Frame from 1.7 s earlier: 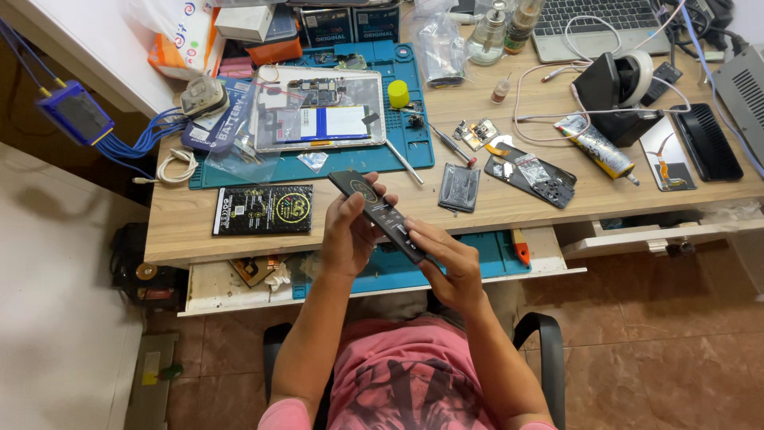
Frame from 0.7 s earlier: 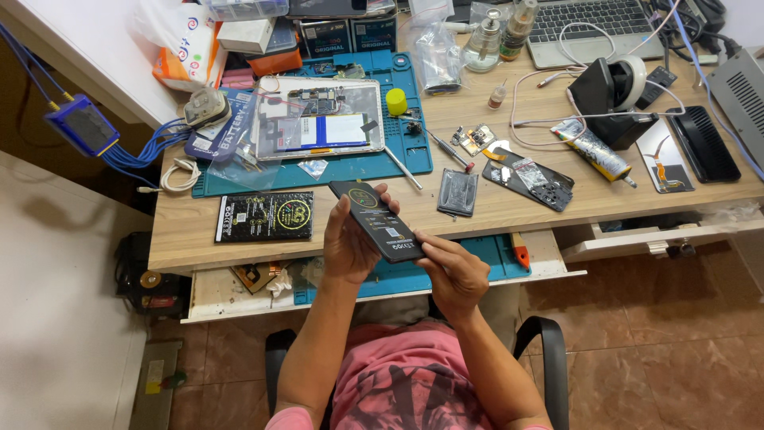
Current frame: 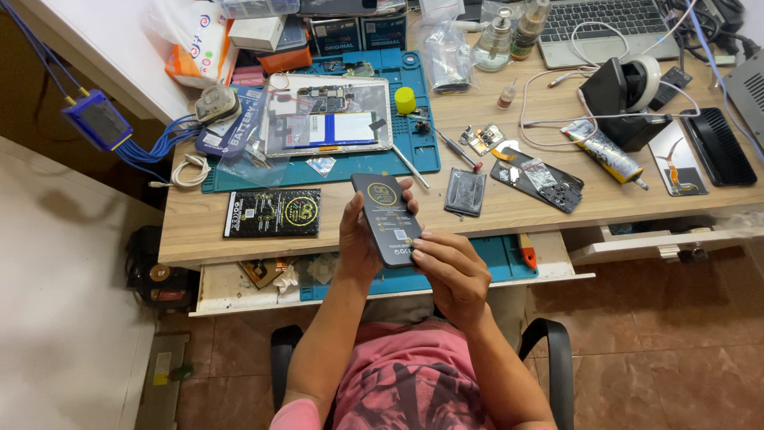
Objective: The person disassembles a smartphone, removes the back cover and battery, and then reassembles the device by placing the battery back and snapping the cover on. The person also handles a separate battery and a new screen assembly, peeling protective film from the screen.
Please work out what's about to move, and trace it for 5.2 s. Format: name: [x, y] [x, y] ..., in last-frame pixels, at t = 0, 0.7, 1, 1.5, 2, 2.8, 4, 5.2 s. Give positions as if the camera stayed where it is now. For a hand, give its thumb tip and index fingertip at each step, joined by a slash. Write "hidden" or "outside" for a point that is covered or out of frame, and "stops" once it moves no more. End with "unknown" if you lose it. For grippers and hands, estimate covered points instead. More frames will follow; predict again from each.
phone screen assembly with flex cable: [388, 220] [398, 220] [399, 241] [406, 243] [397, 242] [393, 221] [408, 220] [450, 201]
phone frame chassis: hidden hidden hidden [402, 244] [398, 237] [393, 227] [404, 222] [447, 202]
left hand: [358, 193]/[407, 182] [364, 194]/[423, 182] [373, 224]/[418, 187] [406, 271]/[425, 200] [364, 234]/[395, 182] [361, 201]/[415, 175] [384, 202]/[383, 171] [438, 173]/[441, 137]
right hand: [416, 266]/[411, 257] [418, 261]/[427, 257] [417, 313]/[420, 250] [400, 348]/[414, 251] [445, 312]/[444, 255] [425, 249]/[434, 236] [425, 268]/[423, 230] [490, 239]/[449, 157]

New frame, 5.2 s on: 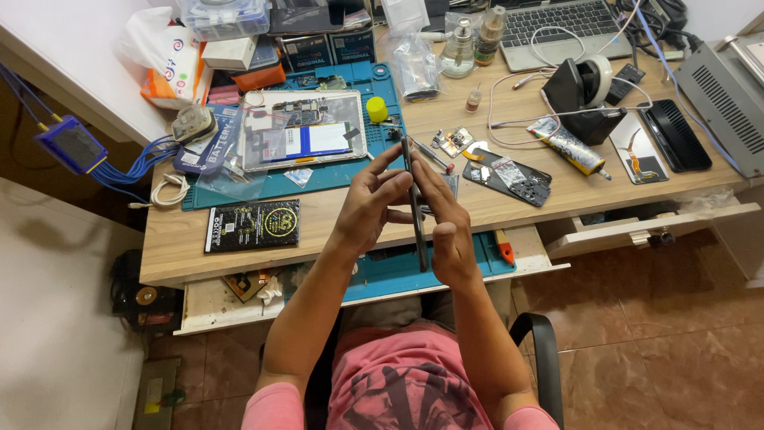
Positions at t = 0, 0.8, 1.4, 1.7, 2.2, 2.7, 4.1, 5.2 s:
phone screen assembly with flex cable: [417, 203] [413, 197] [402, 145] [402, 142] [415, 186] [412, 187] [383, 172] hidden
phone frame chassis: [414, 204] [408, 198] [399, 148] [399, 145] [412, 188] [410, 189] [381, 177] [403, 206]
left hand: [405, 177]/[408, 143] [398, 152]/[421, 156] [383, 109]/[404, 112] [384, 116]/[402, 111] [405, 157]/[407, 120] [403, 157]/[408, 124] [357, 147]/[381, 137] [422, 241]/[365, 173]
right hand: [450, 234]/[411, 161] [452, 206]/[412, 156] [411, 204]/[412, 144] [410, 199]/[408, 148] [442, 219]/[408, 139] [445, 215]/[405, 142] [405, 211]/[405, 195] [418, 248]/[404, 212]

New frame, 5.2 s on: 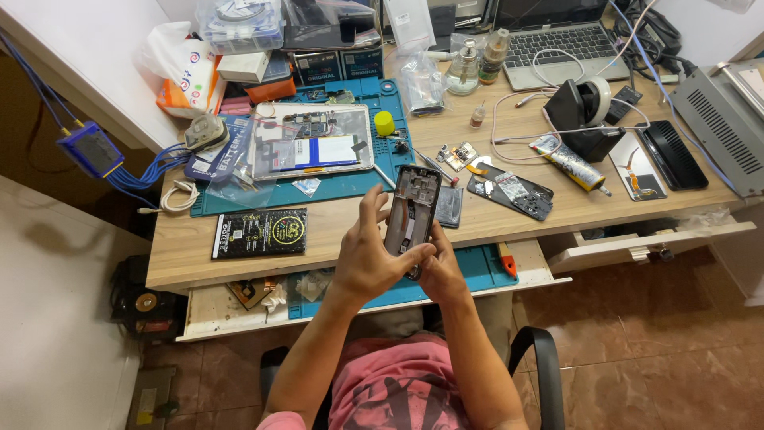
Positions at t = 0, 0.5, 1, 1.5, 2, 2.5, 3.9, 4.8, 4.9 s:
phone screen assembly with flex cable: hidden hidden [413, 227] [392, 239] [395, 255] [396, 259] [452, 223] [484, 233] [481, 234]
phone frame chassis: [413, 216] [428, 223] [408, 227] [388, 241] [388, 257] [387, 259] [355, 224] [367, 216] [366, 217]
blue protective film: hidden hidden hidden hidden hidden hidden [425, 250] [451, 252] [448, 254]
left hand: [432, 250]/[378, 183] [399, 228]/[396, 203] [425, 260]/[400, 190] [399, 274]/[402, 219] [382, 282]/[412, 246] [384, 285]/[412, 244] [368, 251]/[332, 190] [377, 239]/[350, 190] [377, 239]/[350, 192]
right hand: [427, 257]/[413, 223] [430, 263]/[425, 210] [396, 274]/[416, 217] [414, 247]/[424, 216] [422, 210]/[417, 198] [422, 210]/[417, 209] [471, 223]/[492, 178] [511, 234]/[528, 191] [506, 238]/[523, 188]

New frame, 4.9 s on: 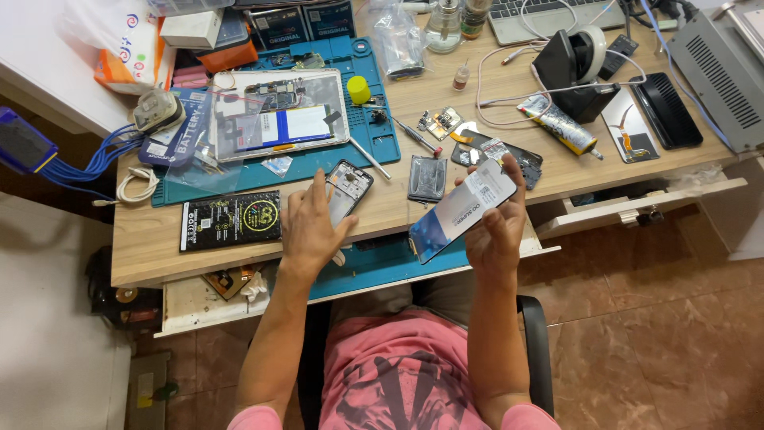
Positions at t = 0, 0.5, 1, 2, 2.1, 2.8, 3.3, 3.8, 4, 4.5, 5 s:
phone screen assembly with flex cable: [463, 211] [437, 250] [429, 246] [379, 126] [378, 127] [369, 133] [361, 138] [364, 141] stops
phone frame chassis: [341, 196] [322, 200] stops
blue protective film: [429, 235] [417, 291] [416, 289] [386, 163] [385, 164] [374, 170] [368, 175] [369, 177] [376, 180] [378, 180] [373, 175]
left hand: [355, 220]/[321, 170] [352, 233]/[393, 249] [385, 249]/[441, 252] [357, 155]/[382, 136] [356, 156]/[382, 138] [347, 158]/[372, 140] [341, 163]/[368, 143] [339, 163]/[369, 145] [351, 168]/[380, 152] [353, 173]/[379, 155] [344, 168]/[381, 143]
right hand: [490, 216]/[508, 158] [478, 248]/[440, 167] [472, 239]/[426, 163] [407, 142]/[402, 132] [406, 143]/[402, 134] [393, 150]/[390, 142] [387, 153]/[384, 146] [388, 155]/[387, 148] [392, 159]/[397, 156] [395, 156]/[401, 162] [389, 167]/[396, 166]

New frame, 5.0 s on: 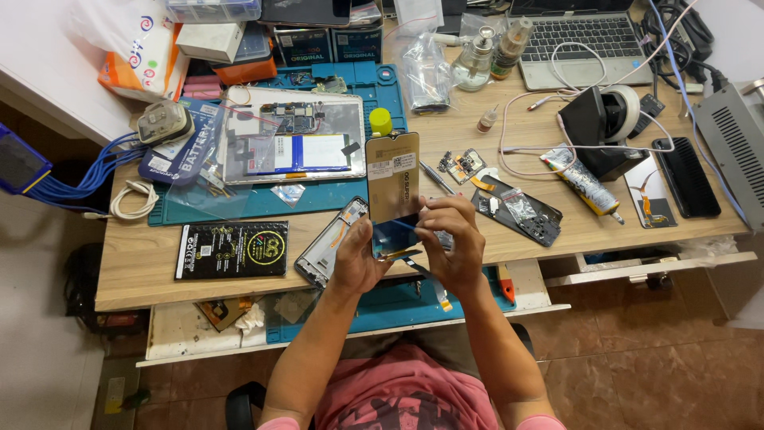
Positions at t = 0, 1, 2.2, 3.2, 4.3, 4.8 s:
phone screen assembly with flex cable: [394, 195] [385, 196] [328, 284] [395, 314] [374, 305] [379, 298]
blue protective film: [398, 234] [421, 252] hidden hidden hidden hidden
silver craft knife: [386, 195] [386, 195] [386, 195] [386, 195] [386, 195] [377, 181]
left hand: [366, 220]/[406, 194] [356, 228]/[400, 199] [374, 270]/[295, 250] [342, 337]/[342, 237] [356, 239]/[371, 242] [356, 233]/[368, 236]
right hand: [415, 227]/[422, 227] [460, 249]/[475, 239] [441, 263]/[428, 252] [409, 262]/[402, 243] [394, 200]/[398, 185] [390, 201]/[383, 182]

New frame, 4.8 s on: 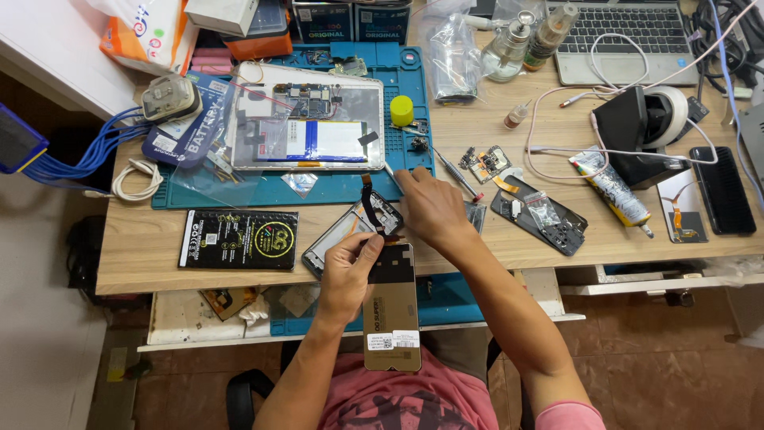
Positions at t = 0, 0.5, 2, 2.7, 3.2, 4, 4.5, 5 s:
phone screen assembly with flex cable: [392, 306] [406, 295] [432, 294] [432, 275] [434, 276] stops
silver craft knife: [394, 178] [465, 213] [513, 265] [491, 247] stops
left hand: [372, 235]/[384, 239] [382, 228]/[393, 231] [436, 224]/[445, 227] [435, 204]/[441, 213] [435, 205]/[441, 212] [434, 207]/[440, 216] stops
right hand: [408, 201]/[401, 180] [459, 248]/[449, 237] [506, 263]/[502, 244] [478, 239]/[477, 231] [475, 237]/[476, 230] [482, 240]/[479, 233] [478, 241]/[477, 233] [474, 241]/[474, 233]

